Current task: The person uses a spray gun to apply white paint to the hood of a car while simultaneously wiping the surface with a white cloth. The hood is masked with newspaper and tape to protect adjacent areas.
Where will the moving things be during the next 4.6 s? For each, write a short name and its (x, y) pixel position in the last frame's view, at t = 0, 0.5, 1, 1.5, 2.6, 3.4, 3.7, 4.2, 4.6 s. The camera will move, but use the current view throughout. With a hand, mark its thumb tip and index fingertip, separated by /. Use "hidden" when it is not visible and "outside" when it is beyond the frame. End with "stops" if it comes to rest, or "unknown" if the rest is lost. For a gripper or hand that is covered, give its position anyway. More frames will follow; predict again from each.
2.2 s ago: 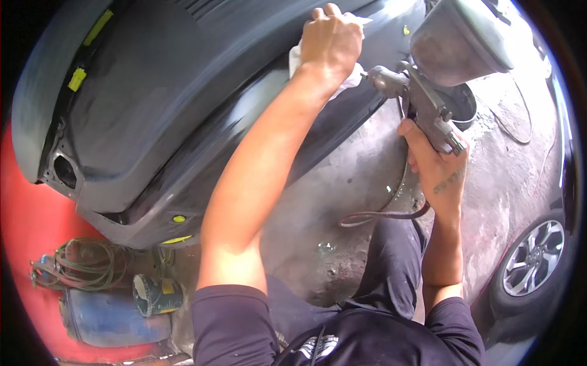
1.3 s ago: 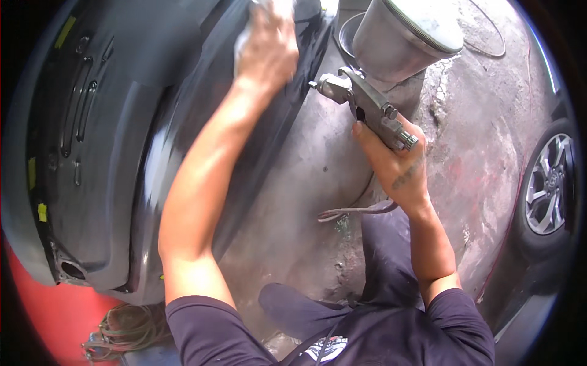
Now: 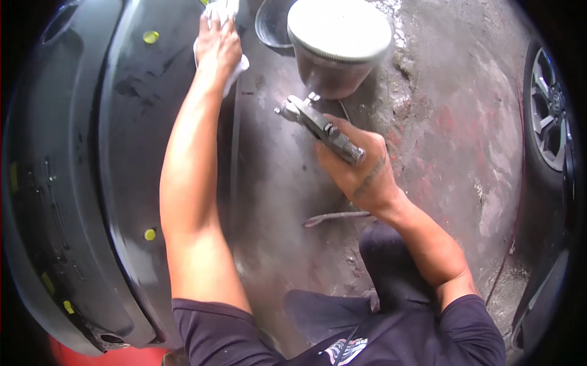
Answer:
metal spray gun with paint cup: (326, 96) (276, 178) (249, 271) (216, 301) (225, 305) outside outside outside outside
white cloth: (222, 15) (235, 184) (232, 261) (220, 286) (259, 288) hidden hidden hidden hidden
black air hose: (338, 216) (296, 235) (261, 276) (231, 309) (242, 317) outside outside (182, 357) (191, 362)
left hand: (234, 43)/(231, 28) (253, 190)/(248, 178) (237, 285)/(237, 276) (232, 271)/(220, 276) (260, 289)/(247, 289) outside outside outside outside
right hand: (324, 144)/(323, 118) (285, 198)/(278, 174) (274, 288)/(252, 282) (240, 314)/(223, 308) (246, 315)/(232, 308) outside outside outside outside

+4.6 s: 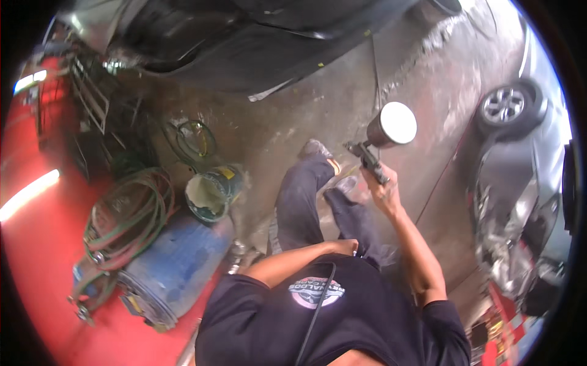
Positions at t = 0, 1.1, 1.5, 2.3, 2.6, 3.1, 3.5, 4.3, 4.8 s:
metal spray gun with paint cup: (378, 145) (349, 74) (342, 68) (337, 65) (335, 67) (330, 70) (325, 73) (316, 75) (311, 77)
white cloth: hidden (319, 104) (311, 90) (315, 86) (316, 90) (316, 98) (316, 101) (306, 130) (292, 129)
black air hose: (376, 73) (369, 131) (368, 129) (367, 124) (367, 123) (366, 125) (365, 126) (362, 126) (360, 124)
left hand: (356, 259)/(356, 256) (321, 105)/(318, 87) (312, 86)/(307, 69) (315, 86)/(313, 72) (315, 92)/(315, 83) (315, 101)/(316, 90) (314, 104)/(316, 93) (314, 119)/(319, 114) (312, 141)/(320, 135)
right hand: (363, 168)/(363, 169) (333, 89)/(337, 81) (324, 80)/(325, 74) (328, 80)/(334, 70) (325, 81)/(329, 72) (321, 84)/(324, 76) (317, 86)/(320, 77) (309, 90)/(312, 81) (305, 92)/(307, 85)

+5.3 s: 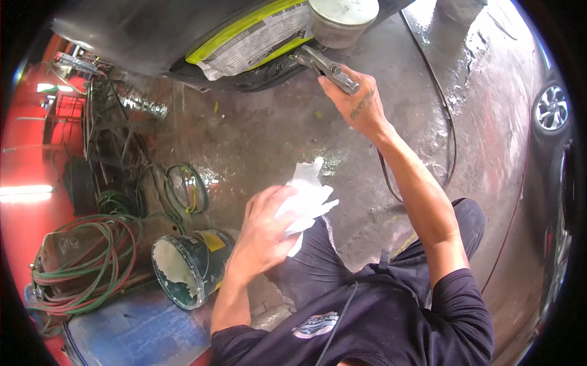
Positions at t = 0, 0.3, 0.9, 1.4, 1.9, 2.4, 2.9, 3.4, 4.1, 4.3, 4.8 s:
metal spray gun with paint cup: (332, 49) (326, 51) (314, 56) (303, 64) (382, 88) (421, 103) (405, 112) (400, 115) (371, 118) stops
white cloth: (307, 197) (305, 197) (282, 184) (267, 173) (292, 143) (348, 37) (279, 78) (217, 82) (231, 110) (233, 112) (237, 114)
black air hose: (453, 137) (451, 135) (448, 134) (447, 135) (462, 149) (463, 158) (455, 151) (457, 153) (468, 162) (468, 160) (466, 157)
left hand: (293, 231)/(304, 208) (292, 219)/(300, 197) (273, 194)/(266, 181) (257, 182)/(252, 169) (286, 163)/(291, 139) (337, 63)/(349, 46) (256, 102)/(272, 83) (194, 105)/(201, 86) (210, 114)/(208, 58) (215, 115)/(211, 60) (218, 116)/(206, 64)
right hand: (321, 81)/(326, 75) (317, 85)/(321, 69) (304, 92)/(309, 76) (296, 100)/(302, 81) (363, 125)/(360, 116) (402, 129)/(394, 132) (391, 137)/(384, 138) (386, 144)/(380, 145) (360, 155)/(359, 144) (364, 149)/(362, 146) (360, 158)/(361, 148)

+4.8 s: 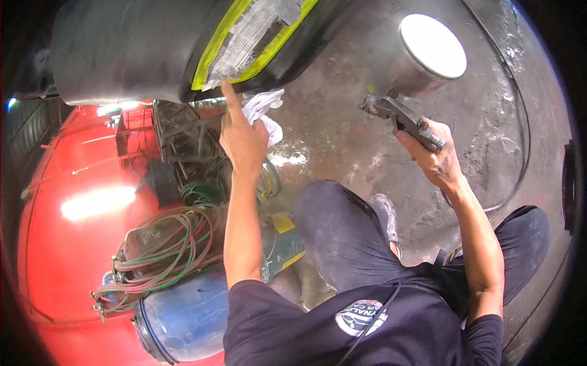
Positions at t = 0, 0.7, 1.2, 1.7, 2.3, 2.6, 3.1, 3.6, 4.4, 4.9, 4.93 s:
metal spray gun with paint cup: (408, 94) (410, 87) (419, 55) (441, 36) (439, 49) (447, 47) (450, 47) (447, 46) (452, 41) (447, 55) (442, 54)
white cloth: (264, 114) (276, 108) (309, 56) outside outside (369, 10) outside outside (361, 4) outside outside
black air hose: (529, 137) (535, 149) (536, 148) (536, 151) (539, 152) (542, 157) (545, 161) (544, 156) (542, 168) (538, 173) (537, 174)
left hand: (250, 119)/(217, 81) (264, 111)/(246, 75) (309, 66)/(316, 45) outside outside (349, 12)/outside outside outside (342, 38)/(349, 15) outside (354, 14)/outside
right hand: (401, 141)/(404, 128) (400, 131)/(401, 107) (402, 97)/(406, 83) (421, 71)/(423, 64) (421, 81)/(423, 81) (427, 83)/(427, 83) (429, 83)/(430, 84) (427, 83)/(430, 86) (434, 73)/(435, 70) (437, 77)/(437, 69) (435, 78)/(434, 71)

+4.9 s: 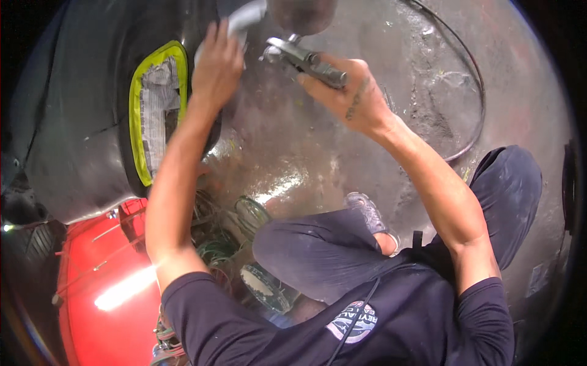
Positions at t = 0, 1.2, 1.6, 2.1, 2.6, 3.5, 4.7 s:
metal spray gun with paint cup: (303, 50) (348, 28) (331, 18) outside hidden (43, 137) (59, 150)
white cloth: (240, 22) outside outside (59, 204) (57, 94) (83, 221) (85, 219)
black air hose: (482, 96) (503, 101) (495, 70) (473, 22) (243, 236) (195, 275) (208, 270)
left hand: (233, 58)/(232, 40) (241, 12)/(234, 8) outside (73, 184)/(56, 188) (77, 109)/(61, 103) (79, 214)/(80, 208) (81, 210)/(83, 207)
right hand: (305, 81)/(308, 72) (347, 79)/(348, 57) (327, 67)/(329, 56) (225, 49)/(229, 34) (71, 93)/(100, 76) (77, 177)/(73, 153) (94, 183)/(87, 162)

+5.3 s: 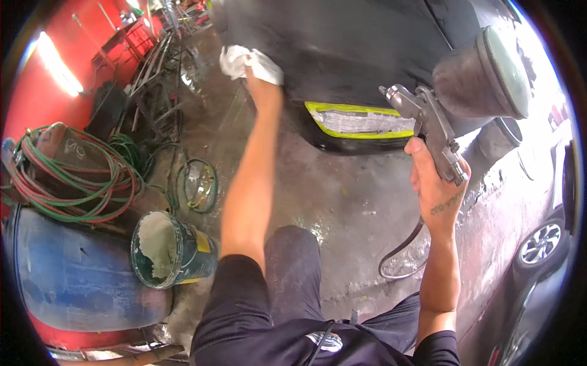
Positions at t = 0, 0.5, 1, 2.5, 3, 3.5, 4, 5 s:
metal spray gun with paint cup: (442, 112) (418, 83) (374, 79) (361, 175) (381, 189) (370, 164) (371, 169) (368, 170)
white cloth: (250, 62) (283, 13) (287, 75) (268, 96) (327, 150) (310, 135) (314, 134) (302, 127)
black air hose: (390, 258) (371, 237) (341, 228) (337, 243) (352, 258) (420, 226) (429, 232) (432, 236)
left hand: (277, 63)/(271, 57) (290, 12)/outside (293, 80)/(278, 68) (272, 95)/(278, 94) (320, 144)/(317, 138) (321, 138)/(315, 127) (311, 120)/(301, 114) (306, 140)/(319, 127)
right hand: (418, 140)/(414, 146) (390, 123)/(391, 112) (351, 121)/(357, 110) (347, 206)/(350, 184) (364, 212)/(369, 191) (351, 190)/(361, 173) (350, 193)/(361, 176) (347, 193)/(357, 178)

